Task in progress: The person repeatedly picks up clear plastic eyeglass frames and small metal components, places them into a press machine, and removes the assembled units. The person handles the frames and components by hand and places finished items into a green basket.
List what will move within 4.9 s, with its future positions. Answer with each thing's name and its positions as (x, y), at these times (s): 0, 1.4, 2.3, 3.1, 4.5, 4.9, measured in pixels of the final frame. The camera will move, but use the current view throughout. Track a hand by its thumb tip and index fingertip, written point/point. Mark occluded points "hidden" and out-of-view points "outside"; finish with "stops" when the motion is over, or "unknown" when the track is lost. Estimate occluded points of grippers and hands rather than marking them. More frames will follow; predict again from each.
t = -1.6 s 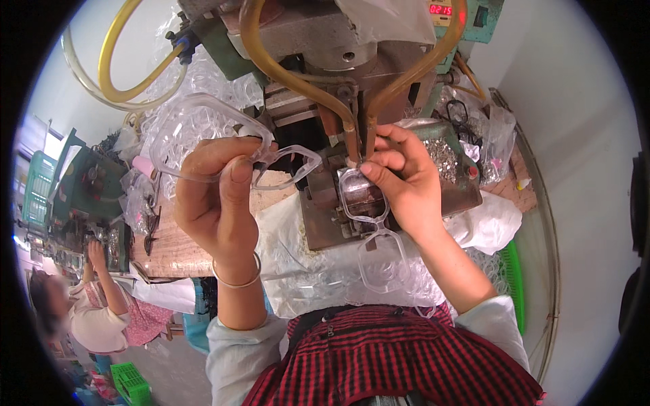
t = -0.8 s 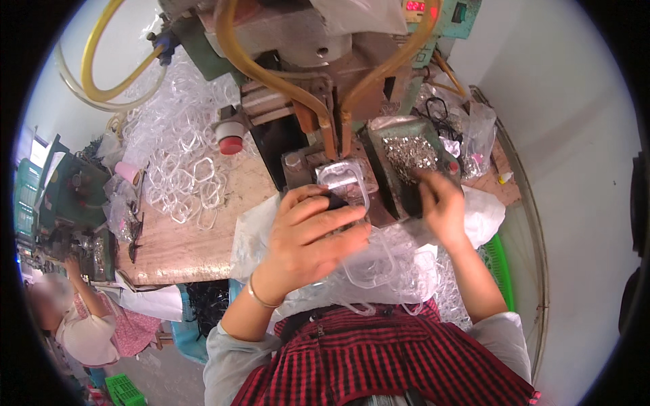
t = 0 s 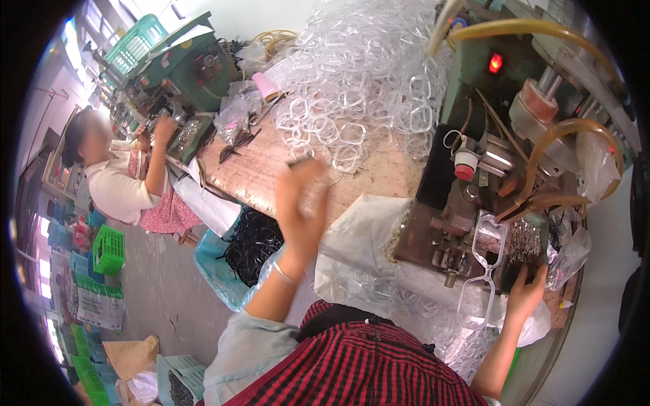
clear plastic eyeglass frame: (483, 272) (483, 272) (477, 254) hidden hidden hidden
clear plastic eyeglass frame: hidden (341, 157) (428, 305) (472, 268) (513, 273) hidden
clear plastic eyeglass frame: hidden hidden hidden hidden (319, 299) (379, 129)
small metal hinge: hidden hidden hidden hidden (530, 236) (495, 213)
left hand: (336, 187)/(335, 171) (327, 131)/(347, 130) (490, 261)/(481, 287) (483, 267)/(488, 282) (460, 305)/(462, 291) (452, 157)/(451, 140)
right hand: (529, 266)/(533, 261) (493, 218)/(516, 195) (521, 268)/(522, 259) (516, 262)/(520, 262) (527, 240)/(531, 231) (494, 218)/(520, 196)

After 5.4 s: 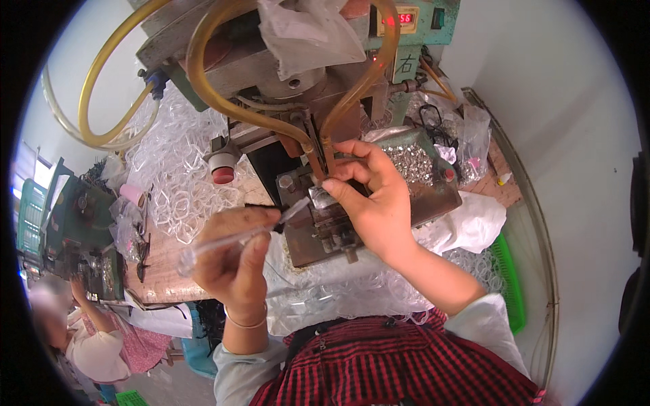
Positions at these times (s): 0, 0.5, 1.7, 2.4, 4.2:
clear plastic eyeglass frame: (244, 233) (210, 191) (369, 234) (385, 228) hidden
left hand: (257, 233)/(249, 224) (215, 196)/(210, 182) (357, 263)/(360, 246) (207, 188)/(210, 178) (349, 255)/(363, 246)
right hand: (329, 189)/(340, 151) (332, 184)/(341, 151) (424, 195)/(430, 187) (435, 195)/(435, 188) (418, 200)/(422, 192)

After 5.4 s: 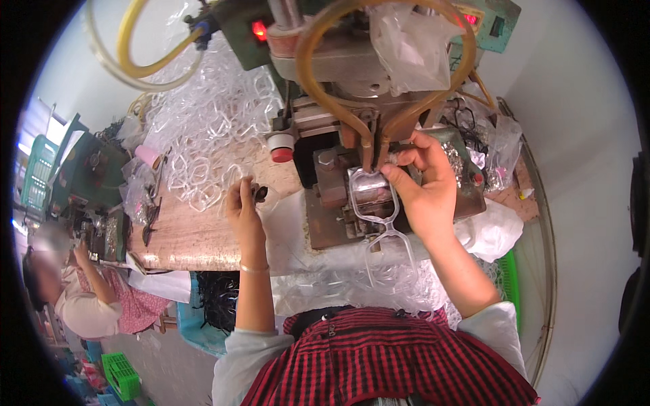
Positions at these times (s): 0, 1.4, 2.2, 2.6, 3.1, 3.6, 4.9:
clear plastic eyeglass frame: (236, 186) (385, 231) (387, 226) (387, 226) (384, 217) hidden hidden
clear plastic eyeglass frame: hidden hidden hidden (216, 180) (227, 199) (379, 219) (385, 229)
left hand: (243, 180)/(250, 175) (373, 249)/(389, 240) (219, 186)/(218, 190) (232, 183)/(232, 179) (227, 180)/(244, 171) (391, 214)/(407, 230) (230, 174)/(232, 171)
right hand: (386, 166)/(403, 132) (448, 199)/(450, 190) (464, 206)/(464, 199) (384, 166)/(398, 131) (397, 194)/(405, 150) (466, 174)/(464, 161) (464, 202)/(463, 191)

